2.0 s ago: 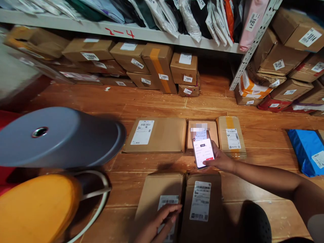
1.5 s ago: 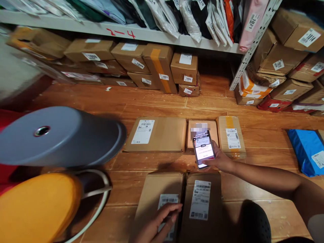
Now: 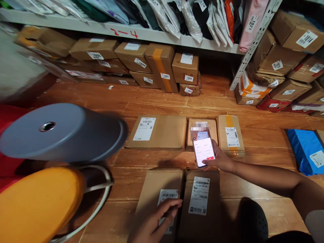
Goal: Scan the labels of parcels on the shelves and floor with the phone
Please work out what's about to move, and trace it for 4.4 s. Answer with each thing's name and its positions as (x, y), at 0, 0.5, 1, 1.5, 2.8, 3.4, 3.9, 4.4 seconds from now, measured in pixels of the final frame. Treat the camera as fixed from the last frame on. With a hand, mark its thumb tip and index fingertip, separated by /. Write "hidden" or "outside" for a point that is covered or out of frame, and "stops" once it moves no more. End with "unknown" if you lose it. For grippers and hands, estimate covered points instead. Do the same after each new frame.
smartphone: (204, 149) (204, 149) (205, 150) (206, 153) (170, 171) (127, 153) (129, 150) (128, 150)
left hand: (172, 212)/(180, 205) (172, 212)/(180, 204) (173, 212)/(180, 205) (176, 211)/(182, 207) (173, 223)/(175, 228) (166, 241)/(172, 236) (164, 241)/(172, 233) (164, 240)/(172, 232)
right hand: (201, 165)/(204, 143) (202, 165)/(204, 143) (204, 165)/(205, 144) (207, 163)/(205, 147) (170, 179)/(169, 162) (127, 147)/(130, 147) (128, 145)/(134, 144) (127, 147)/(133, 146)

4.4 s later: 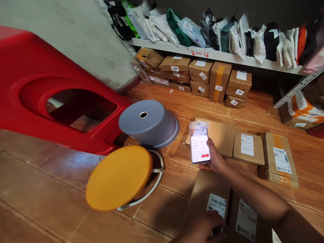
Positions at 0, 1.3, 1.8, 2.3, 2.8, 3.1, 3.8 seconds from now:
smartphone: (200, 144) (224, 153) (227, 152) (228, 152) (229, 153) (232, 154) (234, 154)
left hand: (222, 241)/(227, 236) (221, 236)/(227, 236) (221, 234)/(227, 233) (221, 237)/(227, 236) (223, 237)/(228, 236) (223, 238)/(227, 237) (227, 238)/(232, 238)
right hand: (203, 142)/(201, 141) (223, 170)/(225, 146) (226, 167)/(230, 143) (227, 167)/(230, 145) (229, 169)/(230, 144) (233, 170)/(233, 146) (235, 173)/(234, 146)

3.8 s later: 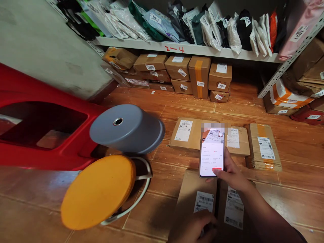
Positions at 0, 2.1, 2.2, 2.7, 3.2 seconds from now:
smartphone: (212, 152) (258, 212) stops
right hand: (212, 171)/(213, 144) (275, 240)/(248, 197) (274, 237)/(250, 196) (273, 237)/(250, 197) outside/(251, 199)

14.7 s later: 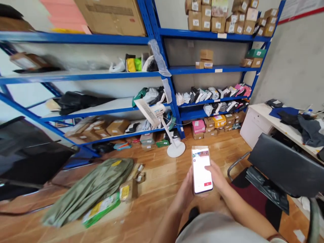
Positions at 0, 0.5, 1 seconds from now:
smartphone: (202, 186) (196, 161) (191, 158)

